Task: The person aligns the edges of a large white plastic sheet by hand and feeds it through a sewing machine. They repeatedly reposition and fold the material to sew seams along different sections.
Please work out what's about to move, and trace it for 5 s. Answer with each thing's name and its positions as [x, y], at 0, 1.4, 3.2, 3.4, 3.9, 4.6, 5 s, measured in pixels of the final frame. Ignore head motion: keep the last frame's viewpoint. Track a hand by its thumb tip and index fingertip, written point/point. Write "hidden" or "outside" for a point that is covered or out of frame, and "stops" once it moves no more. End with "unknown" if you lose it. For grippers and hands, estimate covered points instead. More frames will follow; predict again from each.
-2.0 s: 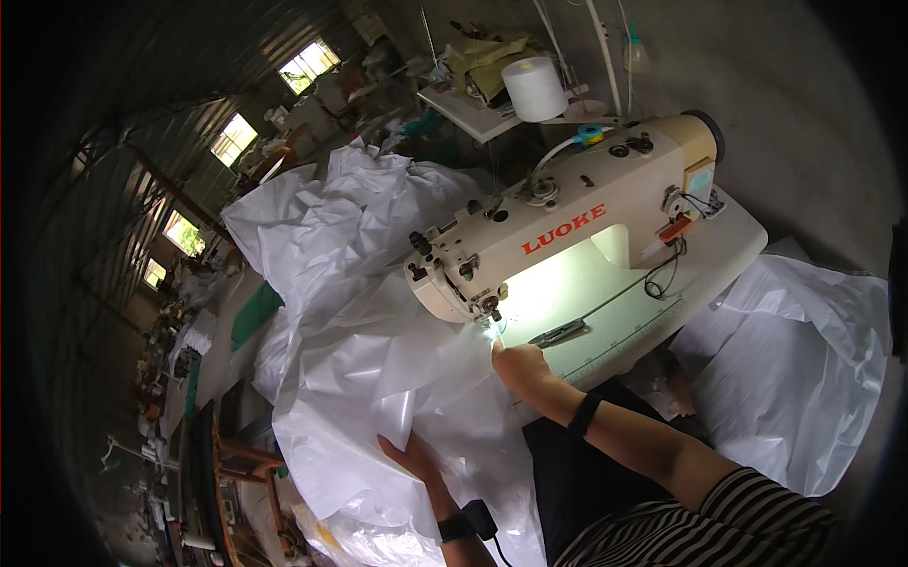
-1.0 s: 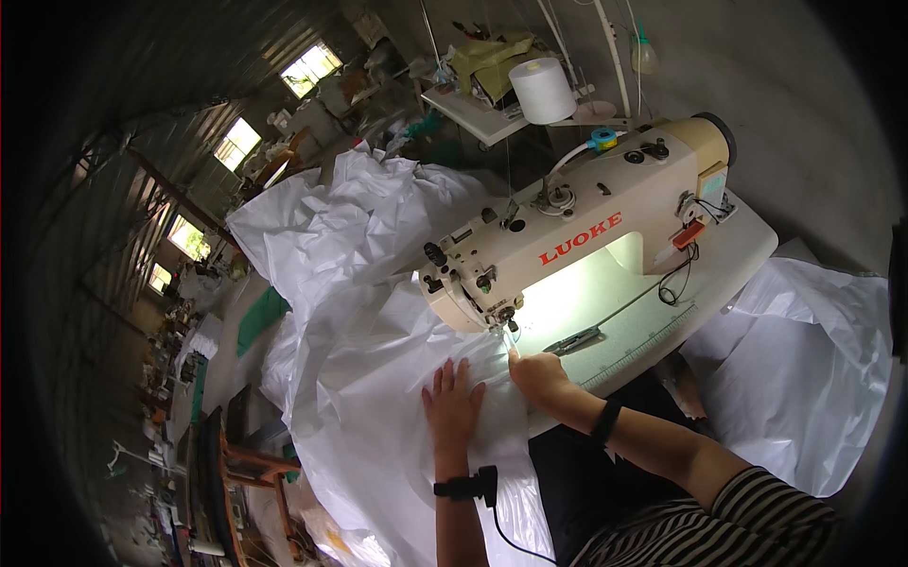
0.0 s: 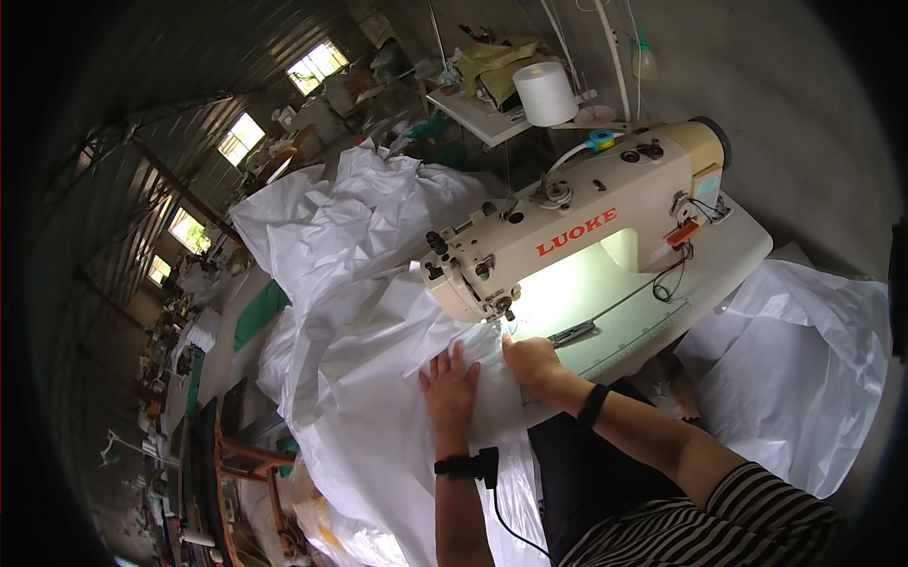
large white plastic sheet: [409, 414] [372, 406] [424, 409] [428, 418] [414, 427] [432, 439] [459, 443]
left hand: [476, 367]/[455, 346] [466, 488]/[454, 474] [404, 417]/[394, 407] [471, 465]/[453, 430] [349, 452]/[344, 433] [593, 532]/[586, 524] [455, 447]/[423, 421]
right hand: [513, 350]/[510, 339] [465, 466]/[461, 462] [551, 491]/[553, 501] [566, 478]/[559, 487] [560, 467]/[561, 477] [595, 445]/[597, 442] [597, 467]/[599, 478]

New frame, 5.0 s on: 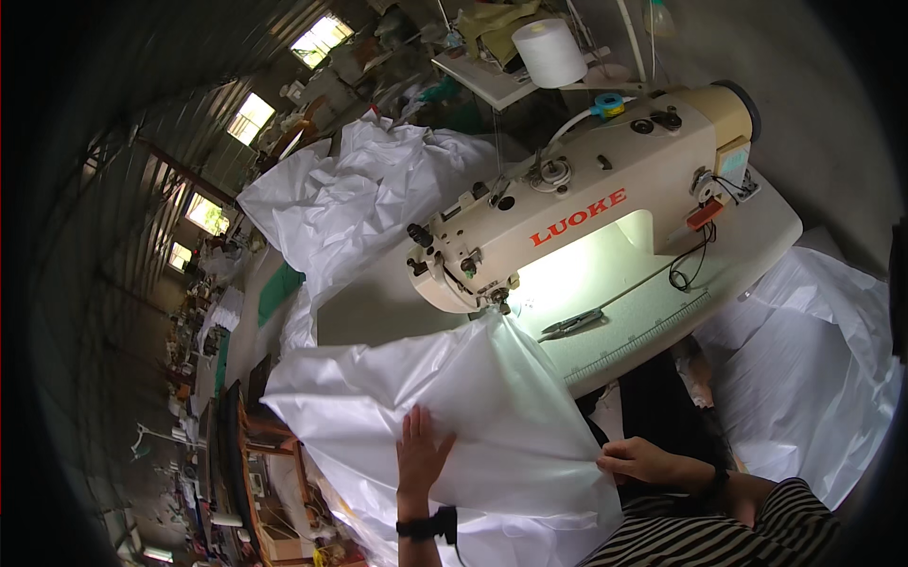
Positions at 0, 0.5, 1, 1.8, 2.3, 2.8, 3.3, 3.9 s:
large white plastic sheet: [461, 432] [448, 424] [445, 427] [437, 424] [436, 423] [435, 420] [436, 419] [441, 415]
left hand: [458, 435]/[427, 407] [532, 361]/[520, 333] [531, 367]/[520, 341] [523, 352]/[518, 332] [515, 361]/[515, 333] [513, 364]/[515, 334] [505, 356]/[510, 330] [523, 391]/[527, 376]
right hand: [600, 463]/[602, 473] [596, 450]/[599, 451] [571, 414]/[566, 383] [534, 352]/[542, 345] [539, 361]/[534, 352] [524, 329]/[517, 318] [539, 371]/[527, 343] [527, 354]/[519, 334]

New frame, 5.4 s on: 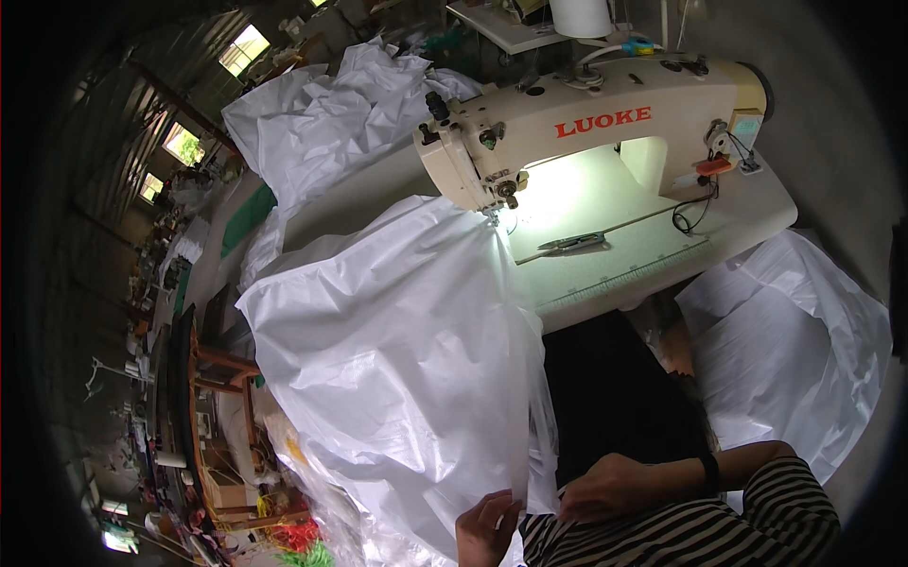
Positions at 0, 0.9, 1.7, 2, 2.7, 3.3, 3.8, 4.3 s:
large white plastic sheet: [404, 361] [417, 369] [402, 362] [398, 357] [423, 373] [407, 360] [396, 340] [385, 324]
left hand: [509, 507]/[508, 501] [501, 498]/[486, 494] [494, 498]/[489, 494] [476, 501]/[473, 496] [540, 507]/[539, 503] [569, 497]/[560, 502] [547, 437]/[541, 435] [515, 323]/[518, 313]
right hand: [567, 524]/[568, 512] [559, 523]/[551, 515] [553, 443]/[542, 437] [529, 381]/[516, 362] [578, 546]/[575, 538] [534, 399]/[522, 393] [538, 336]/[530, 303] [516, 286]/[512, 259]

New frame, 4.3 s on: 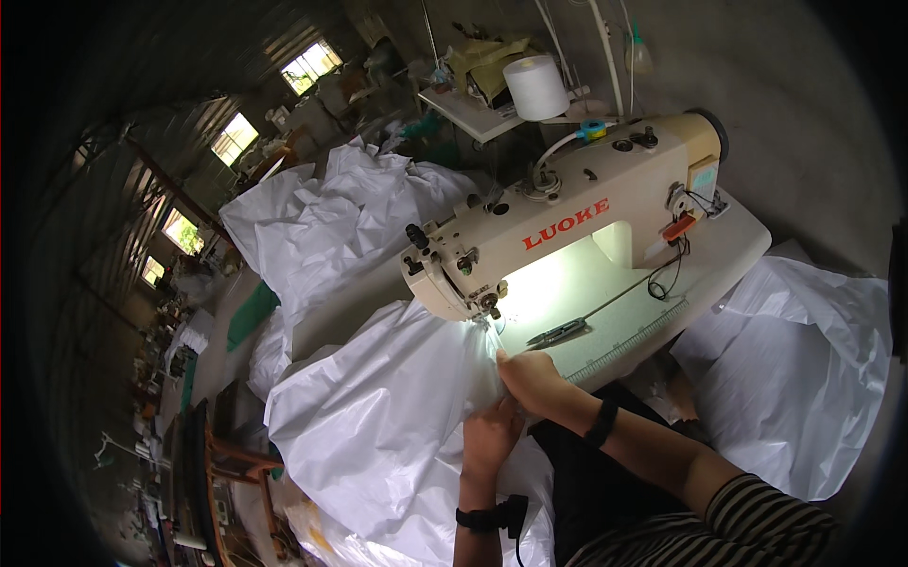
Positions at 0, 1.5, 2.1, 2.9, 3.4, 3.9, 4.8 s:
large white plastic sheet: [397, 425] [437, 436] [403, 423] [405, 448] [397, 429] [363, 379] [398, 438]
left hand: [515, 412]/[516, 403] [494, 555]/[488, 540] [320, 501]/[326, 488] [453, 544]/[443, 538] [392, 490]/[381, 483] [337, 436]/[330, 429] outside
right hand: [513, 377]/[506, 353] [557, 495]/[551, 485] [557, 503]/[546, 486] [563, 496]/[560, 488] [521, 530]/[508, 512] [457, 464]/[456, 460] [598, 489]/[593, 480]

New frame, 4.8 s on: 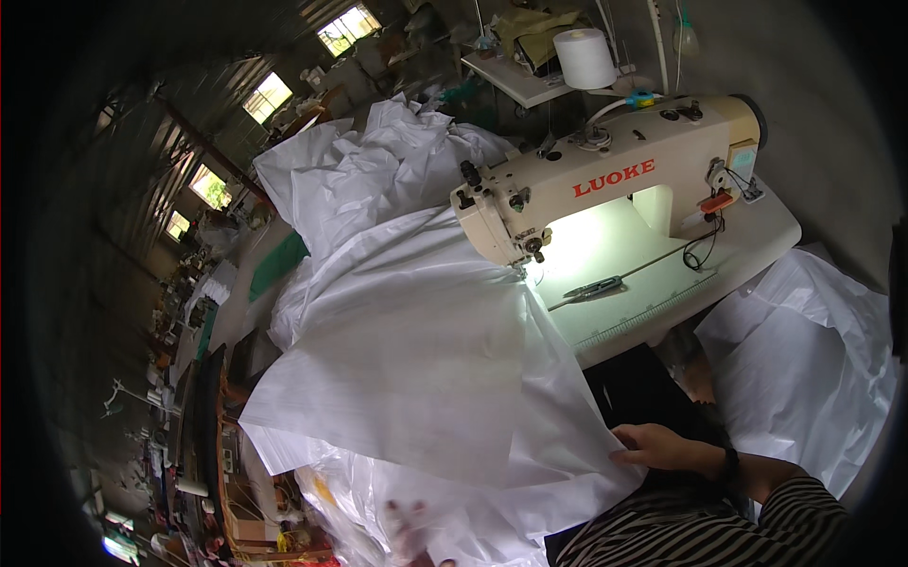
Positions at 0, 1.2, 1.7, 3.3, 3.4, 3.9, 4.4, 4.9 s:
large white plastic sheet: [426, 380] [445, 387] [449, 396] [453, 393] [452, 394] [458, 401] [461, 393] [456, 393]
left hand: [451, 549]/[434, 532] [464, 477]/[467, 469] [421, 487]/[422, 494] [511, 463]/[509, 456] [510, 467]/[508, 459] [541, 484]/[539, 480] [581, 485]/[579, 481] [594, 494]/[595, 488]
right hand: [616, 455]/[610, 447] [611, 433]/[593, 422] [616, 471]/[614, 480] [561, 488]/[565, 478] [566, 492]/[568, 484] [575, 509]/[562, 503] [627, 469]/[634, 455] [602, 527]/[609, 515]

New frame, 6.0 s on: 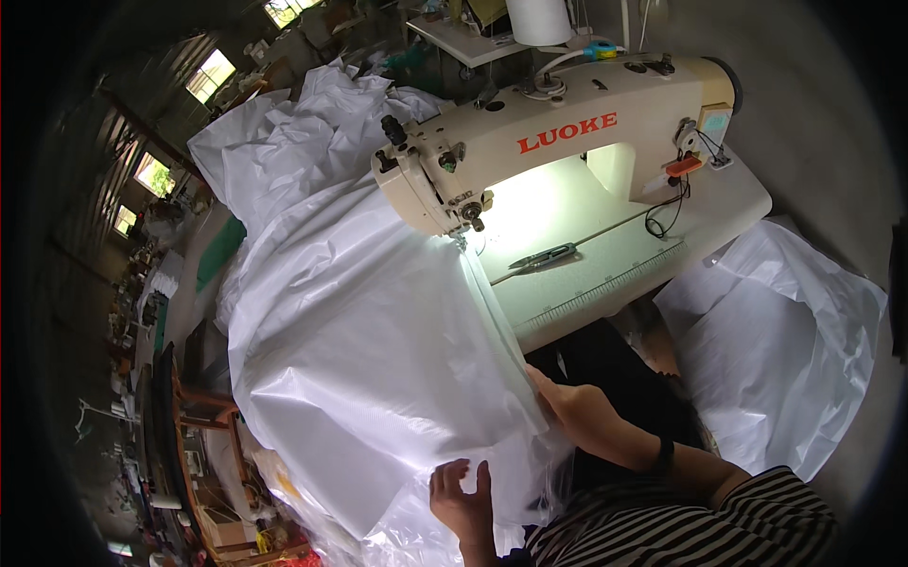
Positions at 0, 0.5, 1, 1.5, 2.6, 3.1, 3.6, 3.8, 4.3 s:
large white plastic sheet: [390, 369] [390, 366] [377, 366] [365, 346] [370, 351] [367, 353] [373, 370] [377, 364] [359, 372]
left hand: [504, 467]/[481, 460] [482, 451]/[470, 449] [380, 486]/[358, 475] [376, 427]/[348, 415] unknown
right hand: [544, 399]/[531, 359] [549, 421]/[533, 382] [535, 413]/[519, 380] [502, 333]/[502, 340] [483, 292]/[471, 263] [485, 291]/[475, 263] [504, 410]/[512, 397] [542, 452]/[534, 451] [519, 428]/[500, 433]

